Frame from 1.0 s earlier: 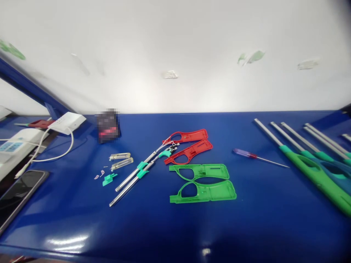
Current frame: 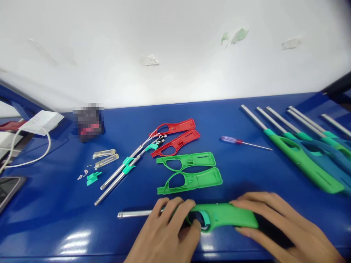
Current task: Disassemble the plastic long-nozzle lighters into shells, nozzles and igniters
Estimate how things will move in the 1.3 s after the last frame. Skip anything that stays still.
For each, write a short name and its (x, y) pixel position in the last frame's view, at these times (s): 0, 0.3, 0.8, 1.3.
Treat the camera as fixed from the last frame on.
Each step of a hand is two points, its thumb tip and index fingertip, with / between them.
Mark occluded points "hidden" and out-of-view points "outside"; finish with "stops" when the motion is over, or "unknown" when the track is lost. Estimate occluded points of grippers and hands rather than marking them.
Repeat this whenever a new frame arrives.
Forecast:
green long-nozzle lighter: (211, 216) (214, 212) (216, 212) (221, 209)
left hand: (192, 226)/(197, 222) (196, 237)/(198, 216) (182, 225)/(195, 219) (179, 217)/(192, 211)
right hand: (240, 226)/(234, 203) (244, 222)/(242, 203) (242, 218)/(245, 203) (244, 212)/(245, 196)

